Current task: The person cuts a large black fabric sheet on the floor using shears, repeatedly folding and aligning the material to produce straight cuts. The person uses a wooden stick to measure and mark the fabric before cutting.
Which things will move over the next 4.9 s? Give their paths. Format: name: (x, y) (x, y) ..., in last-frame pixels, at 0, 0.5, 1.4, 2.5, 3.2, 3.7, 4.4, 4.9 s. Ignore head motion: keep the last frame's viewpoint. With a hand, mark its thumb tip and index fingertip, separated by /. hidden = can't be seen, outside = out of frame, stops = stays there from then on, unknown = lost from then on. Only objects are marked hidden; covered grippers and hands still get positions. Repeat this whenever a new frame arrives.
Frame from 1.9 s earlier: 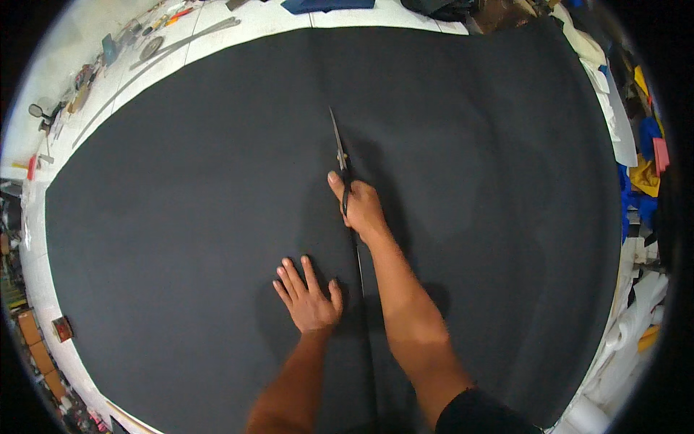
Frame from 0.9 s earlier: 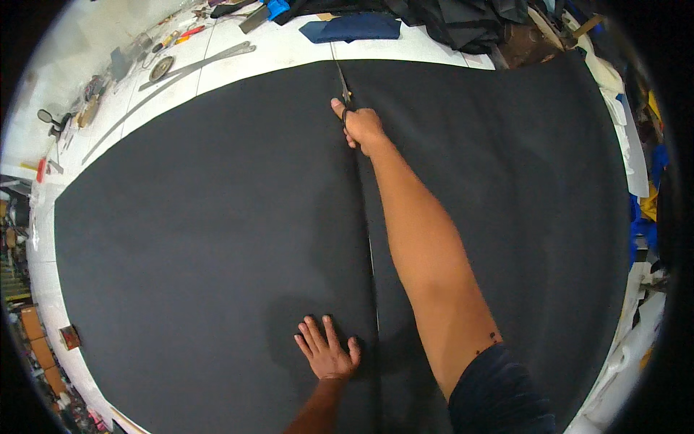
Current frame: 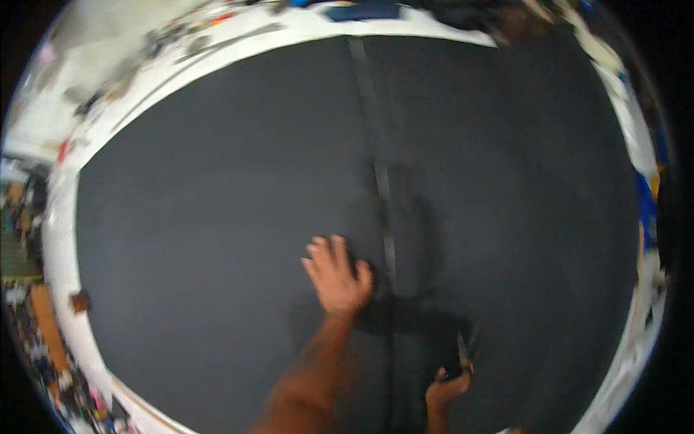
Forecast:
black-handled shears: (464, 360) (457, 348) outside outside hidden hidden hidden hidden
long black fabric sheet: (510, 228) (510, 228) (510, 228) (563, 383) hidden hidden hidden hidden
left hand: (358, 263)/(336, 237) (297, 360)/(291, 340) outside outside unknown
right hand: (442, 367)/(465, 362) (439, 372)/(462, 364) outside outside unknown

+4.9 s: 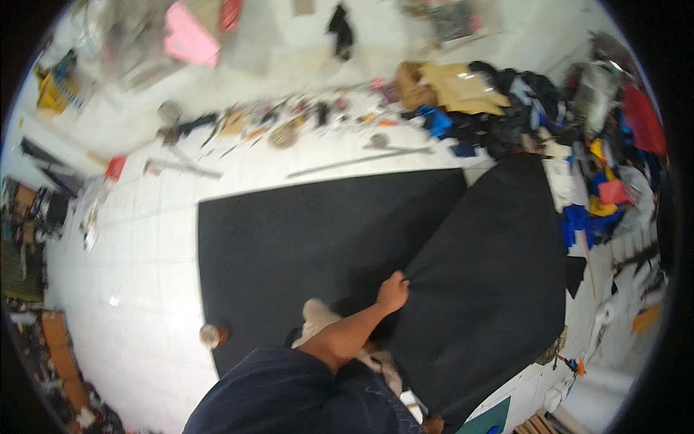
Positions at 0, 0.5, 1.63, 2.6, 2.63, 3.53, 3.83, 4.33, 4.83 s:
long black fabric sheet: (488, 288) (422, 324) (262, 361) (254, 343) (254, 342) (291, 321) (285, 316) (276, 326) (285, 330)
red tin can weight: (214, 335) (214, 335) (214, 335) hidden hidden (219, 336) (216, 336) (191, 333) (192, 334)
left hand: (407, 282)/(402, 281) (333, 293)/(329, 292) (164, 277)/(160, 276) (184, 286)/(181, 287) (189, 286)/(186, 287) (224, 286)/(224, 289) (227, 288)/(226, 291) (223, 286)/(222, 286) (217, 282)/(213, 282)
right hand: (422, 416)/(427, 418) outside/(374, 433) (198, 414)/(202, 413) (207, 387)/(214, 385) (210, 387)/(217, 385) (212, 346)/(221, 349) (211, 336)/(216, 340) (187, 333)/(191, 336) (186, 335)/(193, 335)

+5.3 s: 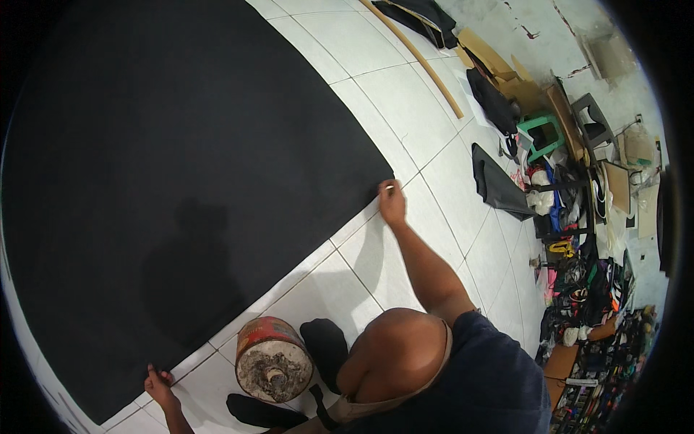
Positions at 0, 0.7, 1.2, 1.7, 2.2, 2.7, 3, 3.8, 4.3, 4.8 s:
long black fabric sheet: (173, 163) (177, 169) (173, 189) (163, 203) (157, 204) (118, 229) (93, 229) (106, 107) stops
red tin can weight: (272, 360) (272, 360) (272, 360) (272, 360) (272, 360) (272, 360) (272, 360) (272, 360) (270, 361) (212, 278)
left hand: (147, 365)/(158, 376) (153, 370)/(165, 384) (150, 370)/(161, 381) (150, 374)/(156, 381) (155, 368)/(160, 377) (155, 367)/(161, 376) (137, 379)/(144, 382) (175, 356)/(141, 347) (184, 361)/(143, 347) (184, 365)/(144, 351)
right hand: (380, 186)/(381, 189) (386, 167)/(393, 171) (387, 168)/(393, 170) (389, 166)/(397, 167) (400, 164)/(408, 165) (280, 272)/(269, 250) (286, 268)/(272, 246) (266, 301)/(258, 281) (281, 369)/(282, 353) (215, 290)/(230, 276)

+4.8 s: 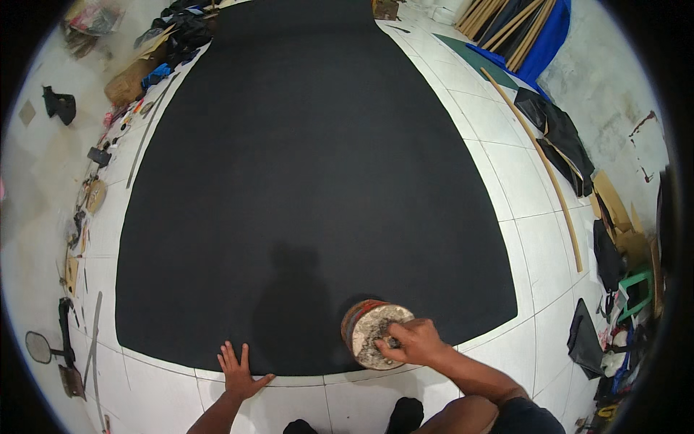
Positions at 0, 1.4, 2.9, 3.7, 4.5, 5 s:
long black fabric sheet: (309, 179) (309, 179) (309, 179) (309, 179) (354, 17) (353, 21)
red tin can weight: (377, 334) (382, 309) stops
left hand: (271, 377)/(240, 345) (597, 229)/(574, 249) (445, 1)/(443, 8) (443, 10)/(440, 14) (424, 36)/(419, 41) (418, 34)/(413, 39)
right hand: (379, 343)/(395, 339) (621, 268)/(617, 276) (477, 10)/(473, 13) outside/(456, 1) (362, 24)/(364, 29) (359, 21)/(362, 28)

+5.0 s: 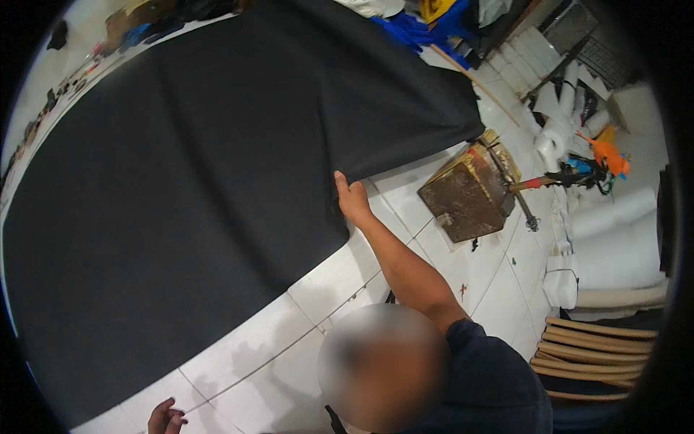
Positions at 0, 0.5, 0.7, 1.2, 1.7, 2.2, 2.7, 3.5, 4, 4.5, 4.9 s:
long black fabric sheet: (206, 184) (185, 210) (201, 204) (205, 208) (188, 200) (116, 226) stops
long tan stick: hidden hidden hidden hidden hidden hidden hidden outside hidden (73, 372) (88, 336)
left hand: (177, 420)/(172, 403) (198, 383)/(181, 362) (207, 355)/(188, 334) (210, 347)/(196, 331) (209, 350)/(196, 334) (213, 346)/(199, 331) (212, 342)/(195, 322) outside outside (140, 352)/(144, 358) (131, 341)/(130, 350)
right hand: (333, 174)/(340, 194) (358, 179)/(358, 182) (390, 178)/(386, 188) (375, 189)/(379, 193) (373, 190)/(383, 189) (305, 223)/(305, 200) (320, 246)/(316, 227) (265, 281)/(252, 261) (264, 267)/(258, 256) (263, 285)/(260, 262) (273, 295)/(274, 258)

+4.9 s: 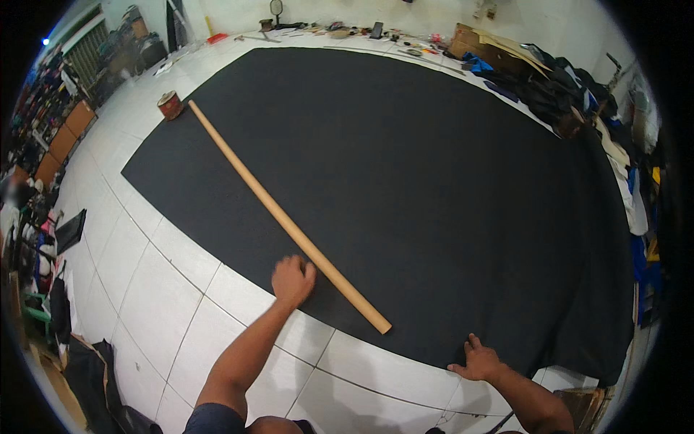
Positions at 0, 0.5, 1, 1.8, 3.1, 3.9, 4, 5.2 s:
long black fabric sheet: (390, 190) (390, 190) (390, 190) (390, 190) (390, 190) (390, 190) (390, 190) (421, 199)
long tan stick: (280, 215) (266, 182) (344, 179) (436, 194) (299, 257) (273, 341) (265, 341) (228, 339)
left hand: (315, 268)/(297, 266) (297, 263)/(271, 246) (295, 267)/(272, 248) (295, 267)/(272, 247) (302, 264)/(277, 248) (263, 322)/(262, 337) (255, 320)/(253, 334) (318, 313)/(318, 323)
right hand: (451, 365)/(471, 343) (324, 265)/(336, 235) (386, 259)/(395, 241) (432, 295)/(450, 280) (406, 324)/(409, 296) (403, 392)/(401, 374) (417, 386)/(416, 371) (442, 371)/(445, 351)

